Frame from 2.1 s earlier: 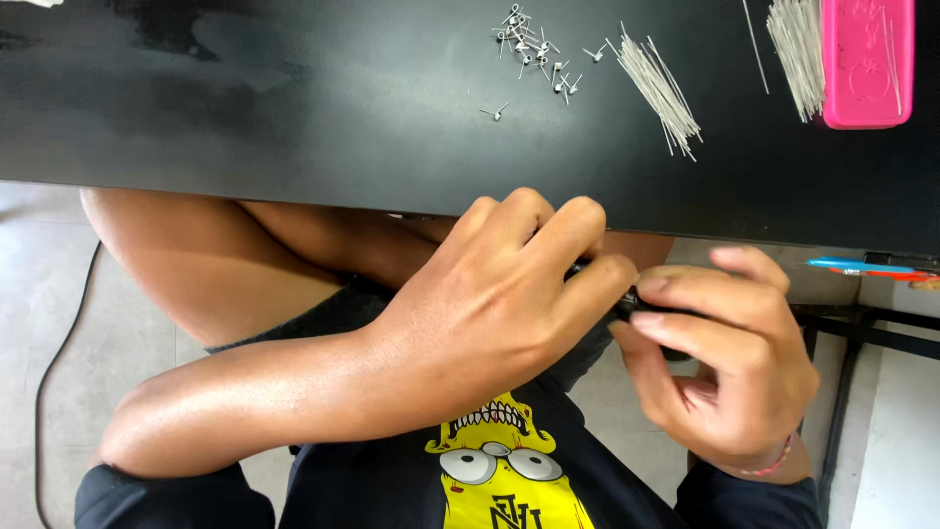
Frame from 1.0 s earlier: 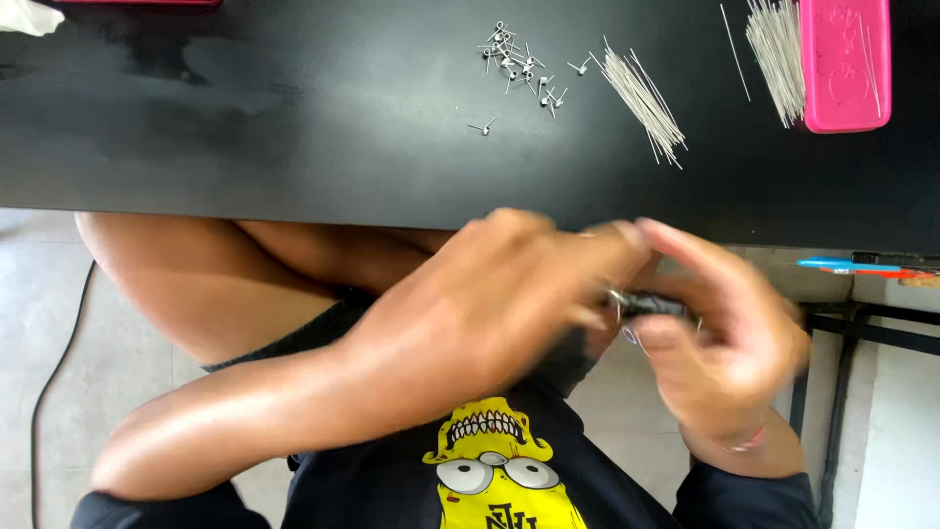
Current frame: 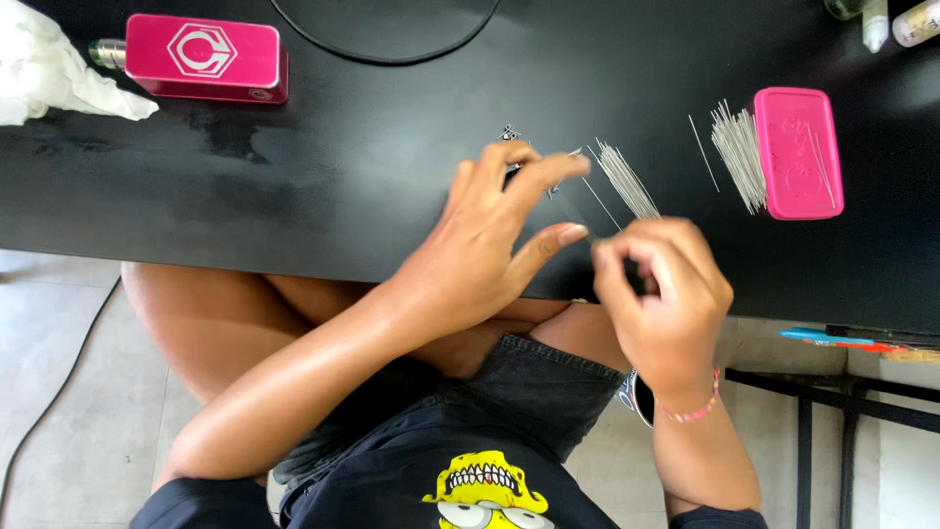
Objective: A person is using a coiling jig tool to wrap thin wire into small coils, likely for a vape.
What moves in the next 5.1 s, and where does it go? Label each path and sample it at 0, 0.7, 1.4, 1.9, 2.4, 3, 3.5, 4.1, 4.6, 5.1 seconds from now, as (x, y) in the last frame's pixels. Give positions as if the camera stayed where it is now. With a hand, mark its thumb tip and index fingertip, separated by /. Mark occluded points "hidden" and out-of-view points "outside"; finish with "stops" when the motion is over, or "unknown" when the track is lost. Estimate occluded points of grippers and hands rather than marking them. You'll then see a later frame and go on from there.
black coiling jig handle with metal rod: (514, 172) (602, 368) (603, 371) (592, 327) (586, 332) (553, 312) (569, 321) (569, 330) (589, 335) (560, 323)
black coiling jig winding cap: (640, 276) (651, 390) (663, 401) (676, 337) (637, 344) (632, 349) (634, 343) (621, 356) (619, 346) (643, 375)
thin wire piece: hidden (636, 377) (620, 390) (636, 283) (611, 279) (597, 336) (585, 383) (614, 339) (637, 303) (572, 419)
left hand: (571, 230)/(571, 184) (578, 339)/(575, 332) (608, 385)/(641, 381) (601, 346)/(625, 315) (598, 348)/(619, 321) (608, 329)/(587, 328) (587, 334)/(623, 312) (593, 349)/(620, 325) (576, 320)/(601, 314) (576, 318)/(584, 344)
right hand: (613, 235)/(618, 256) (685, 397)/(663, 366) (671, 422)/(668, 409) (692, 346)/(686, 316) (622, 362)/(658, 333) (649, 316)/(624, 358) (620, 356)/(638, 341) (640, 348)/(660, 354) (601, 358)/(616, 362) (657, 361)/(619, 321)

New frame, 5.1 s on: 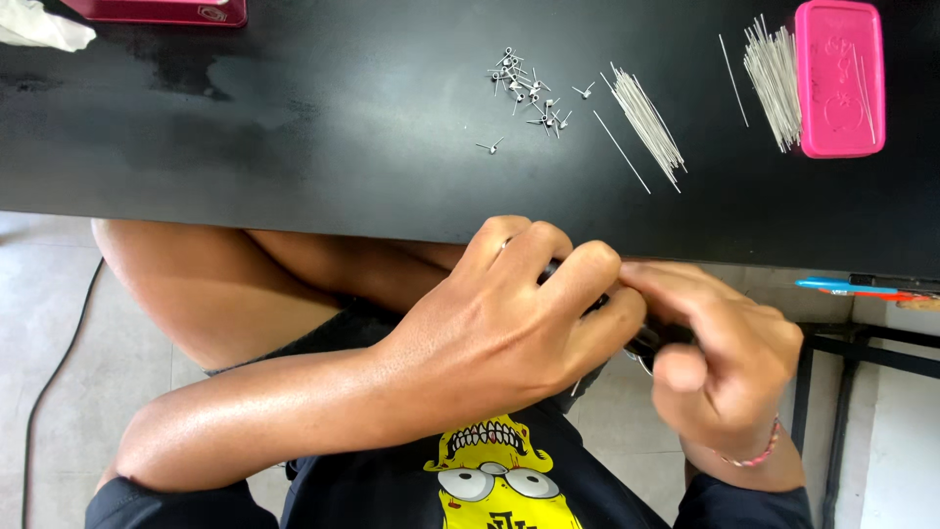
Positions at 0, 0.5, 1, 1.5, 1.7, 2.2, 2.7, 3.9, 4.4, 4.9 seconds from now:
black coiling jig handle with metal rod: (566, 279) (572, 280) (562, 287) (579, 294) (597, 302) (561, 282) (576, 288) hidden (542, 254) (499, 124)
black coiling jig winding cap: (658, 335) (642, 319) (638, 349) (652, 332) (647, 335) (652, 344) (648, 327) (660, 325) (693, 219) (699, 176)
thin wire piece: (577, 385) (633, 294) hidden hidden hidden hidden hidden (622, 322) (556, 257) hidden
thin wire piece: (621, 151) (621, 151) (621, 151) (621, 151) (621, 151) (621, 151) (621, 151) (621, 151) (621, 151) (630, 195)
left hand: (585, 273)/(593, 303) (575, 268)/(593, 278) (596, 282)/(595, 309) (577, 283)/(602, 291) (571, 273)/(576, 297) (591, 283)/(578, 312) (581, 271)/(598, 285) (621, 367)/(637, 301) (550, 288)/(521, 247) (529, 147)/(490, 112)
right hand: (676, 320)/(632, 275) (637, 350)/(638, 283) (663, 301)/(638, 260) (649, 378)/(632, 271) (617, 323)/(639, 320) (628, 340)/(632, 277) (632, 337)/(652, 292) (664, 342)/(661, 253) (664, 188)/(658, 171) (688, 131)/(688, 141)

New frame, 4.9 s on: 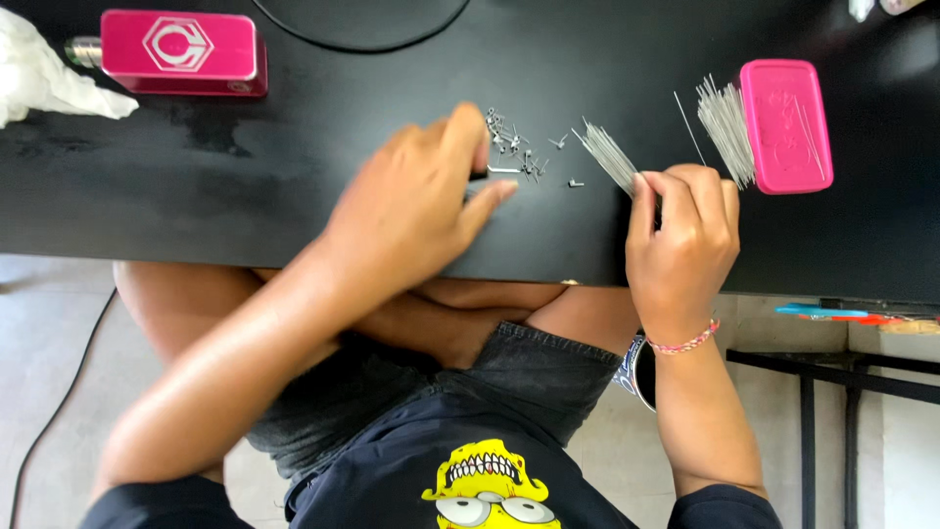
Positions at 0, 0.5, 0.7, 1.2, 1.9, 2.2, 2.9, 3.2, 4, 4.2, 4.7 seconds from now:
black coiling jig handle with metal rod: (482, 172) (566, 204) (562, 294) (573, 370) (577, 355) (574, 302) (572, 317) (562, 310) (544, 306) (552, 311) hidden
black coiling jig winding cap: (658, 212) (670, 313) hidden hidden hidden (659, 290) (645, 329) (631, 328) (640, 353) (625, 344) (622, 340)
thin wire piece: (593, 233) (606, 271) (609, 301) (618, 382) (589, 362) (615, 252) (608, 266) (604, 255) (608, 384) (592, 363) (621, 271)
left hand: (509, 191)/(474, 162) (571, 249)/(573, 242) (553, 297)/(543, 276) (555, 338)/(547, 333) (575, 360)/(610, 354) (565, 312)/(595, 285) (581, 332)/(598, 304) (580, 329)/(604, 305) (566, 298)/(580, 307) (569, 299)/(571, 306) (558, 289)/(569, 304)
right hand: (646, 174)/(646, 182) (627, 279)/(629, 281) (674, 319)/(671, 316) (651, 393)/(648, 384) (646, 388)/(645, 375) (668, 302)/(657, 272) (638, 340)/(647, 321) (607, 340)/(645, 308) (613, 324)/(622, 317) (598, 337)/(629, 322) (598, 336)/(625, 324)

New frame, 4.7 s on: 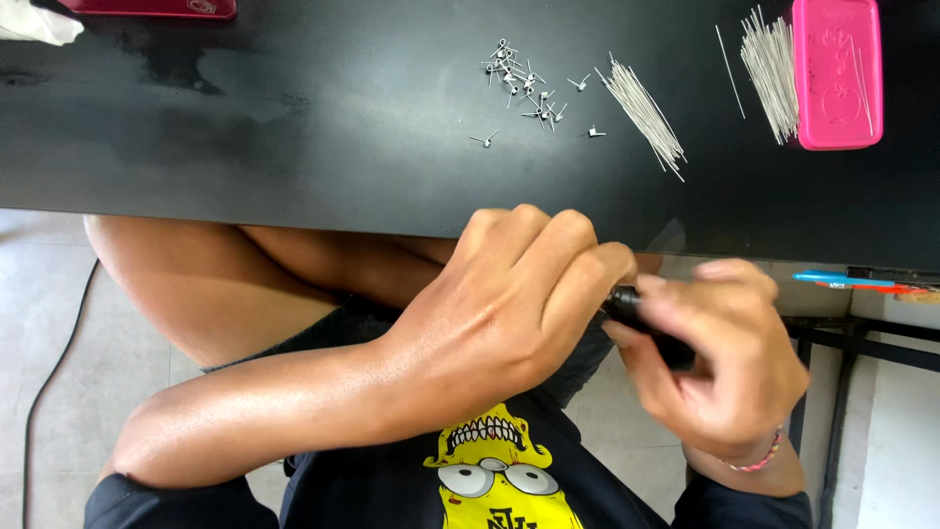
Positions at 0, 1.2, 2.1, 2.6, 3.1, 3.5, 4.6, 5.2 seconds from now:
black coiling jig handle with metal rod: hidden (533, 258) (569, 285) (562, 294) (576, 292) (530, 255) (547, 281) (509, 110)
black coiling jig winding cap: (646, 320) (645, 315) (654, 330) (653, 334) (653, 338) (642, 313) (776, 251) (739, 291)
thin wire piece: (664, 247) hidden hidden hidden hidden hidden (581, 287) hidden
left hand: (580, 265)/(592, 283) (599, 282)/(583, 292) (584, 269)/(605, 285) (595, 291)/(598, 322) (575, 272)/(596, 300) (598, 280)/(577, 295) (562, 301)/(570, 217) (541, 139)/(487, 94)
right hand: (618, 315)/(652, 303) (629, 327)/(670, 287) (642, 356)/(652, 267) (681, 316)/(648, 260) (677, 363)/(637, 263) (644, 320)/(683, 265) (768, 263)/(796, 248) (678, 120)/(675, 134)

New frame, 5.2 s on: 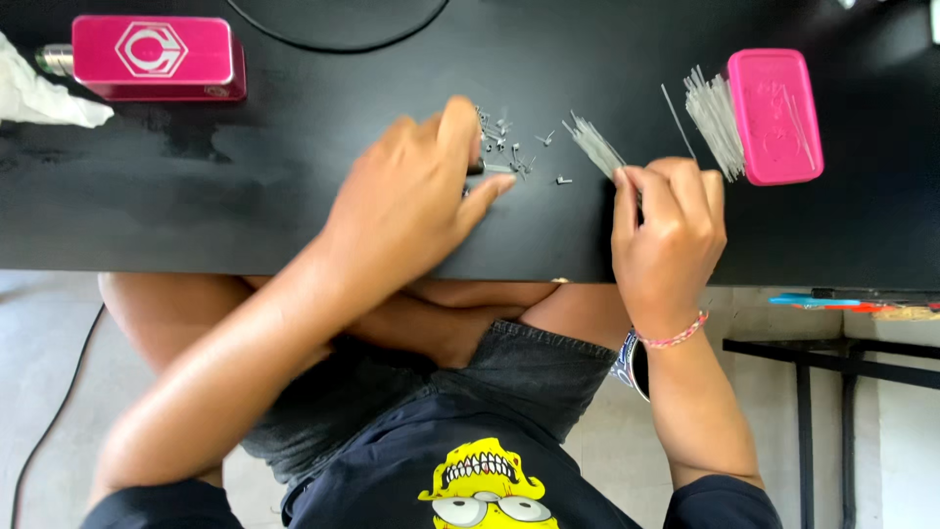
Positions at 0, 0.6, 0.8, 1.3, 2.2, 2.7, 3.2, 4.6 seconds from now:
black coiling jig handle with metal rod: (479, 168) (532, 234) (574, 330) (573, 354) (561, 313) (566, 322) (536, 298) (538, 300)
black coiling jig winding cap: (683, 313) (653, 351) (643, 364) (648, 350) (656, 324) (620, 331) (607, 311) (594, 326)
thin wire piece: hidden (619, 259) (617, 287) (612, 365) (605, 261) (599, 261) hidden hidden
left hand: (509, 190)/(459, 155) (542, 260)/(548, 231) (542, 308)/(543, 299) (549, 335)/(547, 327) (575, 329)/(587, 301) (576, 330)/(595, 304) (579, 307)/(576, 292) (548, 309)/(577, 296)
right hand: (625, 169)/(625, 181) (652, 298)/(654, 284) (681, 337)/(675, 338) (664, 379)/(653, 373) (647, 340)/(667, 302) (612, 343)/(653, 318) (592, 262)/(612, 343) (621, 306)/(613, 294)

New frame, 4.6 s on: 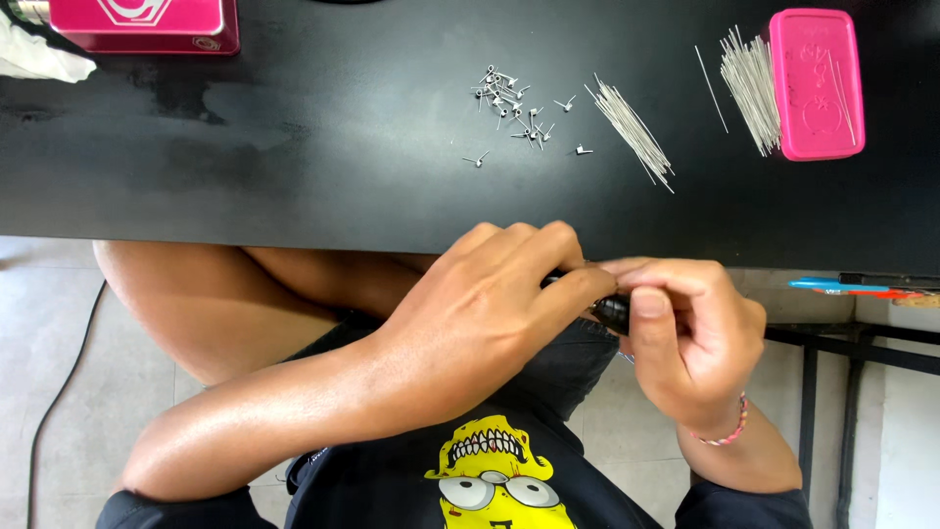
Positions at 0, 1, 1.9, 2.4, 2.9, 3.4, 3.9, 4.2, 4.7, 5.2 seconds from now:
black coiling jig handle with metal rod: (558, 284) (565, 298) (550, 293) (567, 292) (555, 294) (557, 297) (528, 267) (551, 292) (514, 285) (523, 236)
black coiling jig winding cap: (617, 313) hidden (630, 348) (634, 323) (635, 348) (625, 334) (630, 325) (644, 335) (649, 325) (676, 205)
left hand: (569, 295)/(602, 281) (566, 271)/(589, 286) (565, 279)/(581, 312) (560, 274)/(588, 285) (613, 304)/(590, 305) (589, 286)/(593, 298) (593, 290)/(572, 303) (562, 277)/(574, 304) (631, 377)/(625, 314) (533, 256)/(512, 213)
right hand: (650, 292)/(639, 278) (620, 320)/(597, 241) (646, 324)/(619, 277) (642, 365)/(620, 265) (666, 289)/(653, 239) (647, 332)/(597, 246) (643, 301)/(661, 253) (639, 315)/(620, 271) (682, 305)/(591, 255) (662, 197)/(647, 174)

